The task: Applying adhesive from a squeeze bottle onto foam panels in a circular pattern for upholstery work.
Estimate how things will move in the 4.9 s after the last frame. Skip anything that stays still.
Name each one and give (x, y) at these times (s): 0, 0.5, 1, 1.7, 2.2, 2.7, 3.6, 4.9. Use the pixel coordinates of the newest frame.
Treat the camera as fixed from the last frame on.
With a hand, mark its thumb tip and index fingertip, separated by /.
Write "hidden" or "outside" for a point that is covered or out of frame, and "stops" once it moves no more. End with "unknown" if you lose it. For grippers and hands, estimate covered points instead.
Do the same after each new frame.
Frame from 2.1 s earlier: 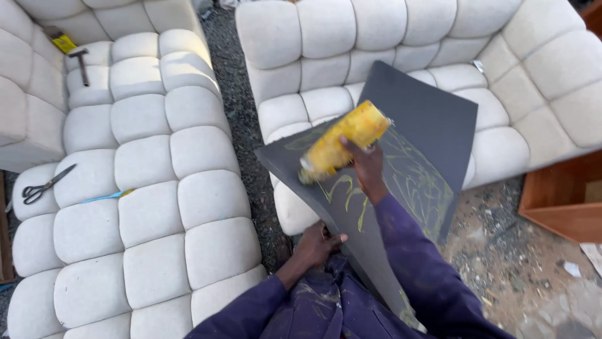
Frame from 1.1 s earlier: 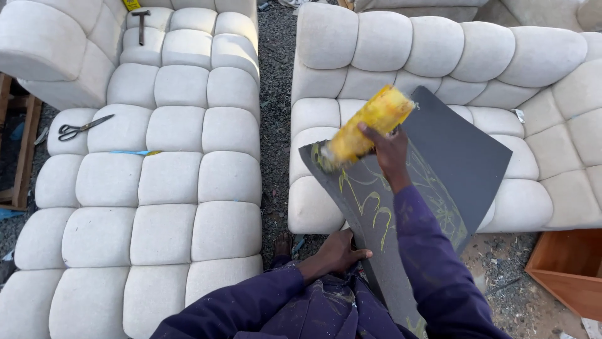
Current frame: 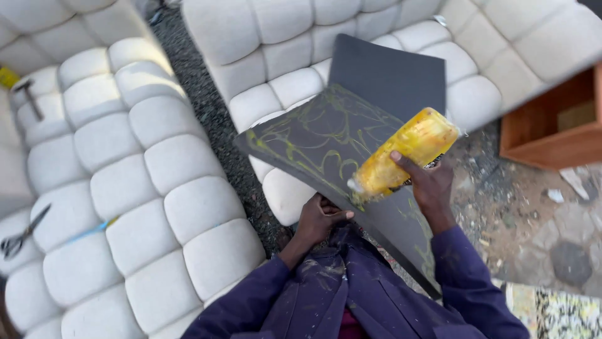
yellow adhesive squeeze bottle: (404, 154) (468, 200) (490, 220) (447, 185) (393, 126) (419, 168) (429, 201) outside
dark grey foam panel: (343, 160) (355, 160) (363, 154) (364, 162) (354, 165) (353, 162) (353, 172) (519, 222)
left hand: (352, 214)/(334, 197) (357, 212)/(335, 189) (357, 209)/(337, 186) (367, 223)/(350, 205) (366, 235)/(350, 217) (356, 224)/(334, 206) (349, 226)/(335, 209) (503, 196)/(488, 204)
right hand: (387, 155)/(405, 150) (442, 195)/(458, 197) (467, 213)/(481, 222) (440, 178)/(447, 176) (385, 127)/(391, 123) (410, 165)/(420, 162) (415, 197)/(429, 188) outside

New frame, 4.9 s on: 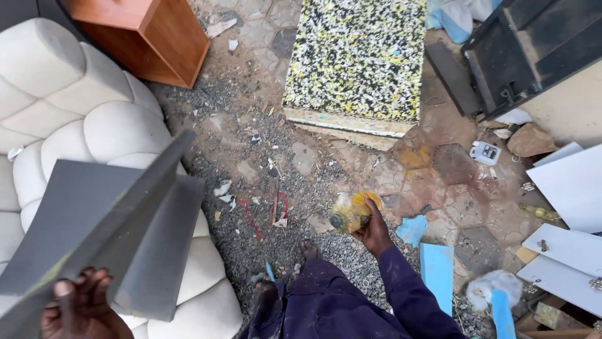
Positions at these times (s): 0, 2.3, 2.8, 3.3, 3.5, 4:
yellow adhesive squeeze bottle: (352, 213) (382, 151) (382, 144) stops
dark grey foam panel: (122, 235) hidden hidden (298, 142) (303, 140) (287, 164)
right hand: (365, 199)/(358, 204) (384, 168)/(376, 176) (380, 230)/(379, 217) (429, 199)/(424, 199) (432, 206)/(427, 208) (449, 215)/(445, 216)

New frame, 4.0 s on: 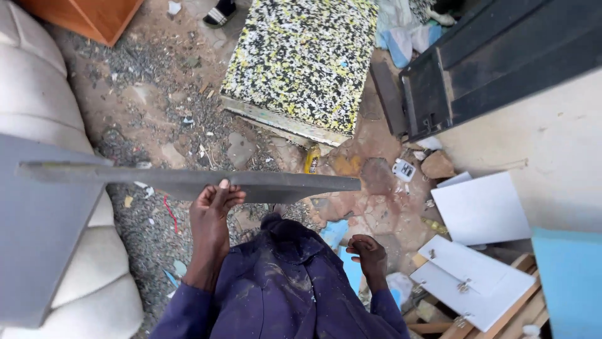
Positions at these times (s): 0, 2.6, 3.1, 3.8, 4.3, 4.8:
dark grey foam panel: (202, 182) (255, 149) (255, 155) (275, 165) (289, 173) (288, 186)
left hand: (225, 182)/(231, 188) (264, 150)/(271, 160) (268, 154)/(274, 164) (280, 163)/(287, 170) (294, 169)/(299, 176) (293, 185)/(296, 196)

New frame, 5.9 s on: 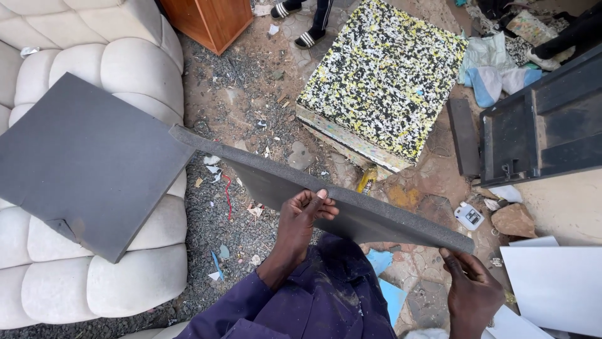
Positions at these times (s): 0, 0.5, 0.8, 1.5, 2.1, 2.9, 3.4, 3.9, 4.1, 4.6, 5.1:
dark grey foam panel: (320, 198) (328, 176) (333, 161) (363, 135) (386, 104) (387, 75) stops
left hand: (326, 192)/(326, 205) (346, 163)/(346, 175) (361, 142)/(362, 152) (419, 106)/(418, 119) (461, 27)/(458, 47) (367, 92)/(363, 97) (357, 82)/(353, 90) (434, 68)/(429, 82) (467, 73)/(483, 90) (528, 158)/(546, 145) outside
right hand: (443, 251)/(455, 249) (456, 221)/(465, 221) (465, 193)/(471, 193) (500, 177)/(506, 178) (542, 133)/(551, 136) (405, 170)/(402, 169) (436, 157)/(442, 157) (448, 77)/(449, 87) (473, 55)/(467, 60) (597, 146)/(559, 138) (556, 183)/(550, 189)

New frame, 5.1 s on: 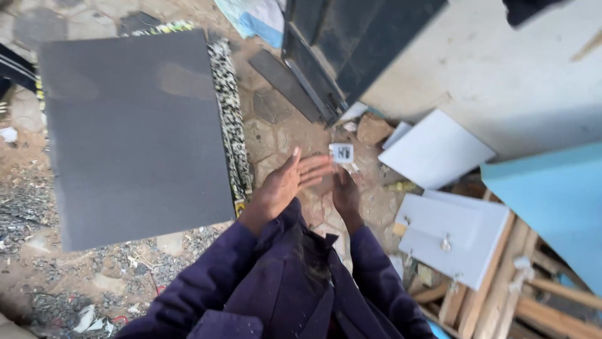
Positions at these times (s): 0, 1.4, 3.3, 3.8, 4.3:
left hand: (292, 145)/(327, 150) (179, 40)/(192, 40) unknown
right hand: (332, 169)/(339, 163) outside/(215, 1) unknown

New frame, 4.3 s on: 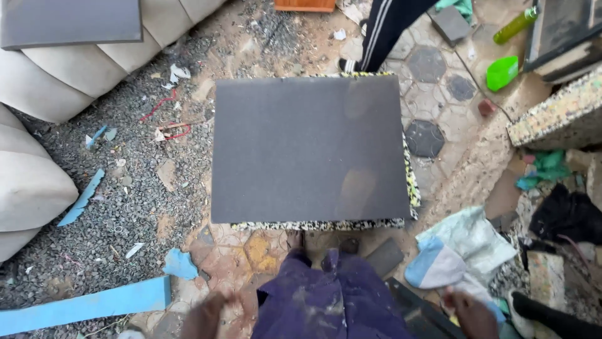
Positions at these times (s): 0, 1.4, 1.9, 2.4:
dark grey foam panel: (309, 149) hidden hidden (305, 168)

